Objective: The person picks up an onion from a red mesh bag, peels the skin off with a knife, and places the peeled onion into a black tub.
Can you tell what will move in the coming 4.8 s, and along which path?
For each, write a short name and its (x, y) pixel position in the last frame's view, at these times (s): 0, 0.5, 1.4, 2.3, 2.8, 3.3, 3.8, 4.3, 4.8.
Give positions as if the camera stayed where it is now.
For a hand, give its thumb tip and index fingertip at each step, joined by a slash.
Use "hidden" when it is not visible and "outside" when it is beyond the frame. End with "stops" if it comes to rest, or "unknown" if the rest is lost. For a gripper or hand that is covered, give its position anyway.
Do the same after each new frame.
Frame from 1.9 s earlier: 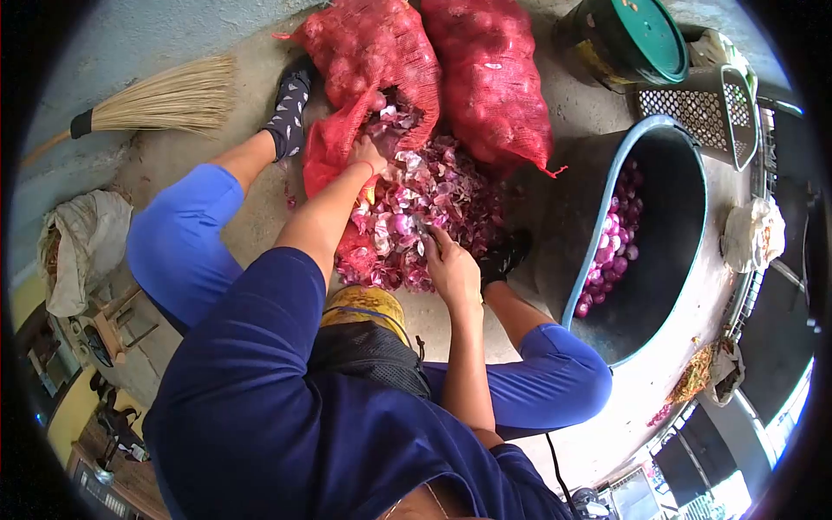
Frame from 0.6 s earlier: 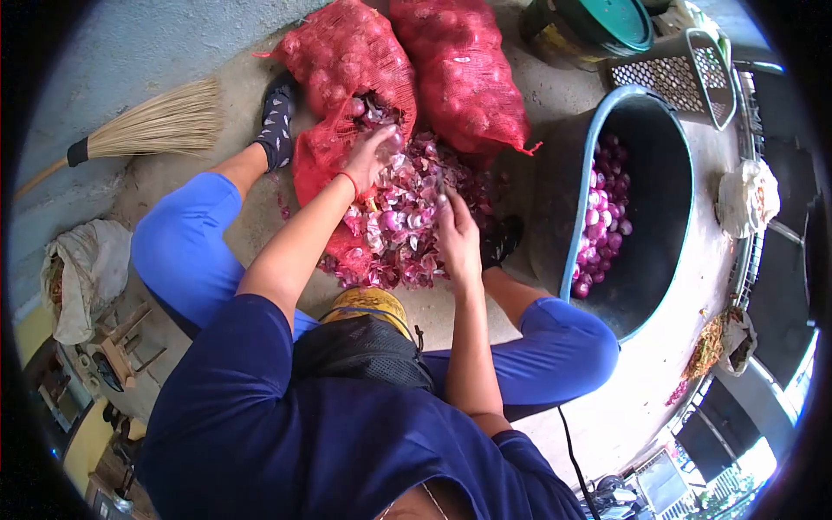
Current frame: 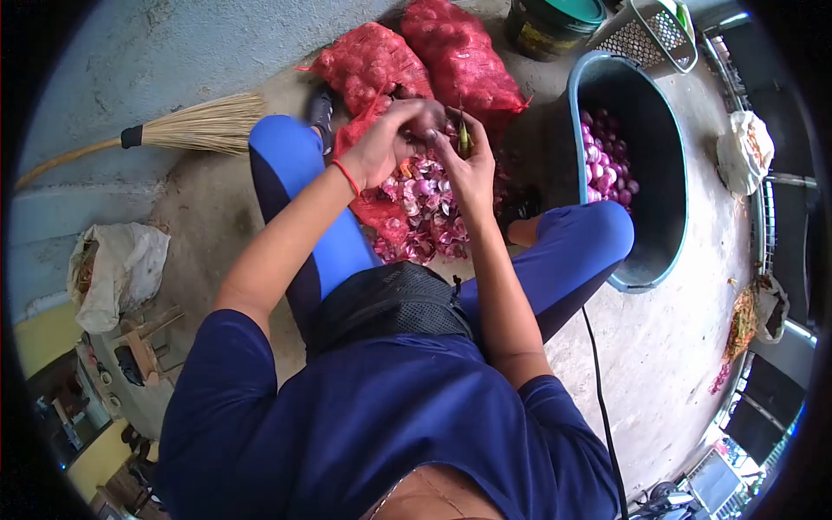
large red onion: (424, 121) (414, 115) (412, 119) (417, 134) (430, 146) (417, 124) (414, 118) (418, 127) (428, 138)
small paring knife: (463, 131) (429, 135) (432, 138) (447, 142) (466, 123) (460, 136) (429, 134) (438, 133) (449, 129)
left hand: (414, 103)/(432, 104) (393, 94)/(425, 107) (387, 98)/(423, 108) (405, 101)/(433, 120) (424, 101)/(450, 123) (399, 91)/(424, 104) (392, 87)/(422, 104) (389, 97)/(417, 100) (417, 98)/(435, 108)
right hand: (436, 132)/(449, 113) (435, 152)/(445, 116) (435, 153)/(437, 125) (444, 153)/(443, 128) (472, 134)/(471, 116) (464, 140)/(463, 122) (437, 150)/(437, 120) (439, 145)/(441, 123) (453, 137)/(452, 118)

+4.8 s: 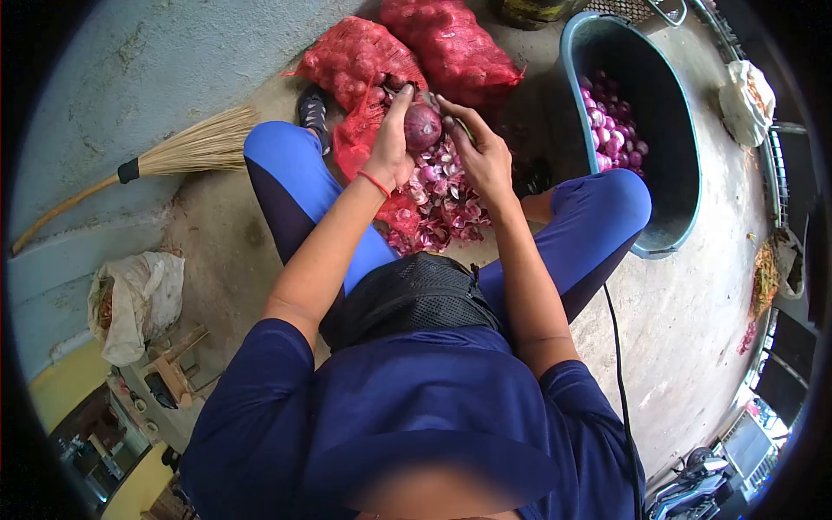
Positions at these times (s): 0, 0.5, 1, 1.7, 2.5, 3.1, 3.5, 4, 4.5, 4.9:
large red onion: (421, 126) (426, 100) (417, 100) (429, 96) (435, 106) (433, 115) (414, 99) (425, 77) (405, 92) (414, 95)
small paring knife: (442, 113) (470, 108) (454, 104) (453, 110) (463, 107) (489, 97) (466, 102) (456, 98) (437, 109) (440, 106)
left hand: (403, 87)/(425, 93) (402, 85)/(423, 84) (398, 79)/(425, 81) (414, 88)/(425, 74) (413, 98)/(430, 82) (404, 104)/(430, 86) (388, 92)/(408, 74) (411, 80)/(419, 62) (374, 73)/(412, 71) (383, 79)/(422, 76)
right hand: (447, 121)/(443, 101) (476, 116)/(470, 93) (459, 119)/(460, 87) (453, 125)/(455, 87) (471, 111)/(454, 96) (494, 104)/(482, 89) (468, 114)/(466, 94) (464, 111)/(454, 87) (447, 127)/(446, 91) (441, 122)/(442, 90)

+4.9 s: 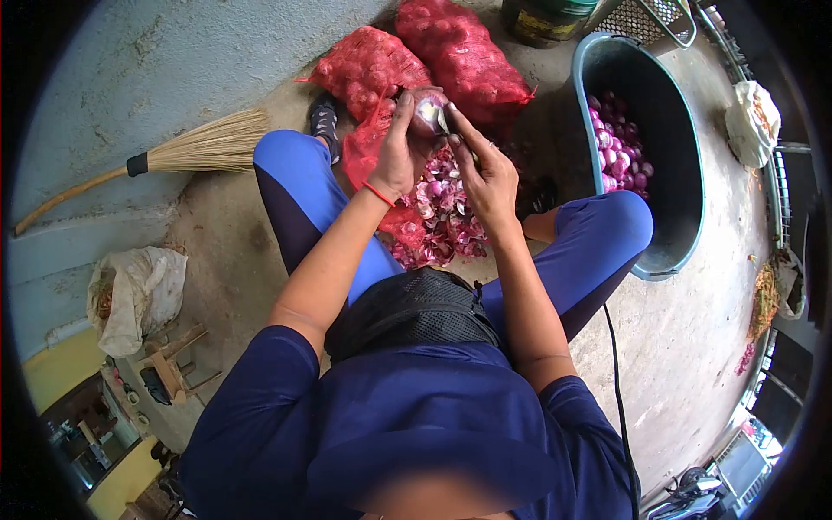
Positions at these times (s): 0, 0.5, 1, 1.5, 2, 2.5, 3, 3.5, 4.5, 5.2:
large red onion: (428, 113) (434, 114) (431, 114) (427, 111) (443, 110) (449, 117) (445, 111) (443, 113) (420, 111) (447, 116)
small paring knife: (452, 126) (482, 116) (461, 125) (476, 121) (469, 133) (478, 120) (468, 129) (483, 117) (485, 128) (476, 120)
left hand: (398, 96)/(436, 94) (406, 101)/(439, 90) (400, 104)/(434, 94) (398, 99)/(432, 90) (423, 98)/(437, 77) (426, 101)/(448, 84) (417, 101)/(444, 84) (414, 103)/(440, 83) (396, 95)/(428, 90) (445, 116)/(445, 95)
right hand: (453, 143)/(456, 110) (487, 125)/(480, 106) (461, 137)/(467, 104) (478, 134)/(477, 119) (467, 145)/(479, 104) (482, 132)/(481, 105) (470, 141)/(475, 108) (486, 130)/(480, 106) (492, 135)/(491, 117) (480, 136)/(482, 103)

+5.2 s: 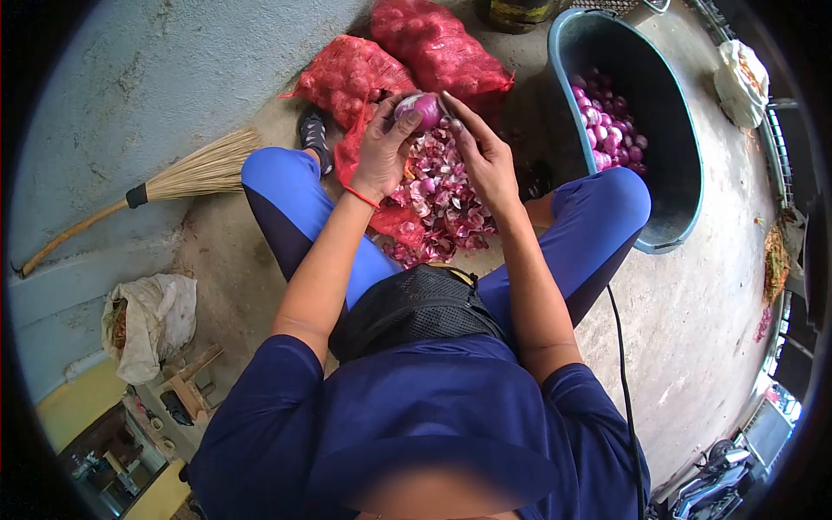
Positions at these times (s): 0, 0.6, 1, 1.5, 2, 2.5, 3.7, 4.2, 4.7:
left hand: (415, 113)/(414, 91) (416, 115)/(411, 83) (431, 126)/(413, 84) (437, 134)/(409, 86) (399, 107)/(405, 79) (428, 128)/(398, 90) (428, 119)/(408, 82) (433, 127)/(408, 85) (434, 128)/(408, 86)

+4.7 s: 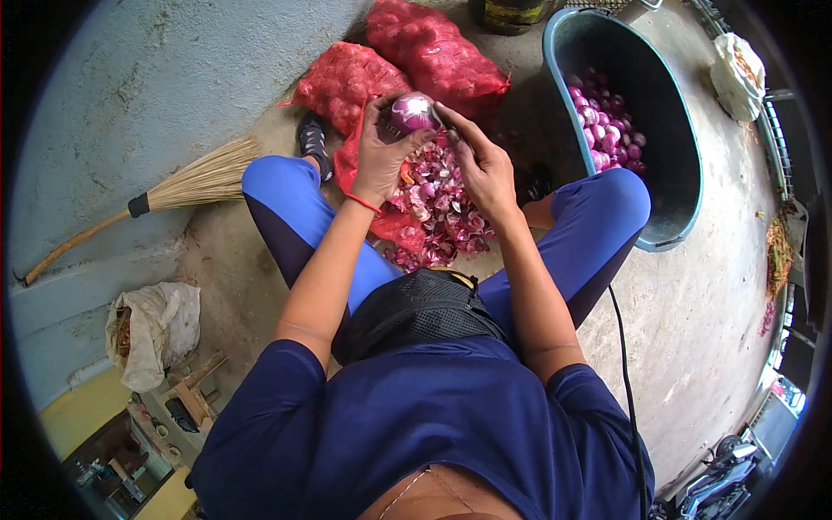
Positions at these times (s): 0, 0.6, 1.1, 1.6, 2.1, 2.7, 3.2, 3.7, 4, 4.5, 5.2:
large red onion: (413, 114) (416, 110) (416, 117) (414, 112) (418, 124) (418, 120) (421, 122) (425, 122) (418, 118) (410, 121) (390, 118)
small paring knife: (445, 123) (461, 129) (475, 107) (448, 121) (463, 110) (448, 129) (445, 120) (464, 115) (470, 111) (435, 132) (423, 153)
left hand: (430, 134)/(403, 93) (415, 127)/(406, 86) (406, 127)/(406, 91) (411, 124)/(403, 89) (398, 132)/(413, 94) (412, 129)/(412, 90) (413, 130)/(414, 91) (414, 136)/(419, 99) (408, 133)/(406, 92) (396, 124)/(405, 97) (363, 105)/(395, 106)
right hand: (451, 137)/(442, 108) (456, 139)/(465, 95) (477, 122)/(473, 92) (457, 134)/(447, 104) (470, 126)/(468, 98) (454, 145)/(451, 100) (453, 132)/(446, 101) (471, 119)/(452, 104) (480, 121)/(464, 102) (437, 147)/(441, 105) (435, 163)/(432, 147)

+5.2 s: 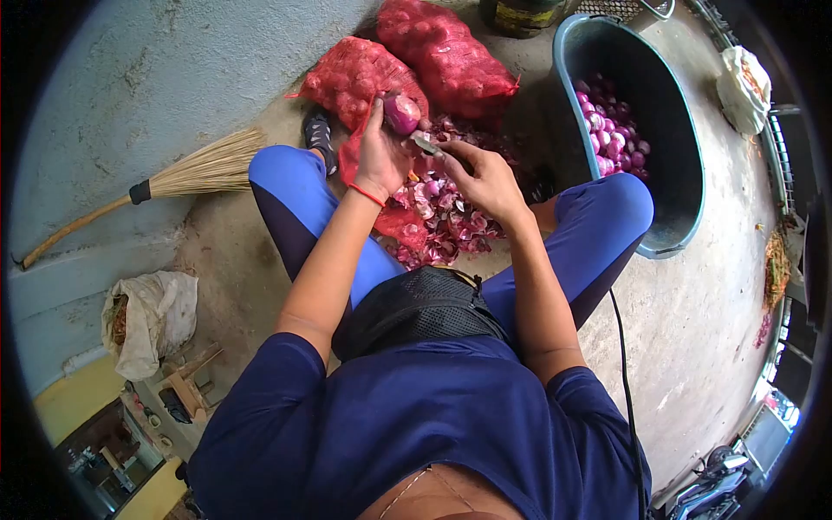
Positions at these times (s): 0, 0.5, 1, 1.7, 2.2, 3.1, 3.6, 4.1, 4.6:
large red onion: (402, 113) (404, 118) (405, 120) (410, 128) (406, 132) (420, 117) (417, 117) (399, 120) (418, 104)
small paring knife: (433, 149) (428, 142) (449, 117) (429, 131) (431, 149) (440, 124) (463, 114) (448, 120) (453, 115)
left hand: (375, 98)/(407, 102) (374, 97)/(416, 109) (376, 100)/(417, 109) (388, 99)/(431, 123) (379, 96)/(431, 116) (400, 114)/(423, 87) (434, 128)/(411, 90) (399, 111)/(392, 92) (406, 107)/(408, 84)
right hand: (445, 160)/(442, 144) (433, 156)/(430, 115) (453, 135)/(453, 101) (442, 146)/(432, 113) (437, 161)/(430, 122) (449, 141)/(450, 103) (468, 121)/(451, 105) (457, 131)/(443, 112) (458, 130)/(453, 103)

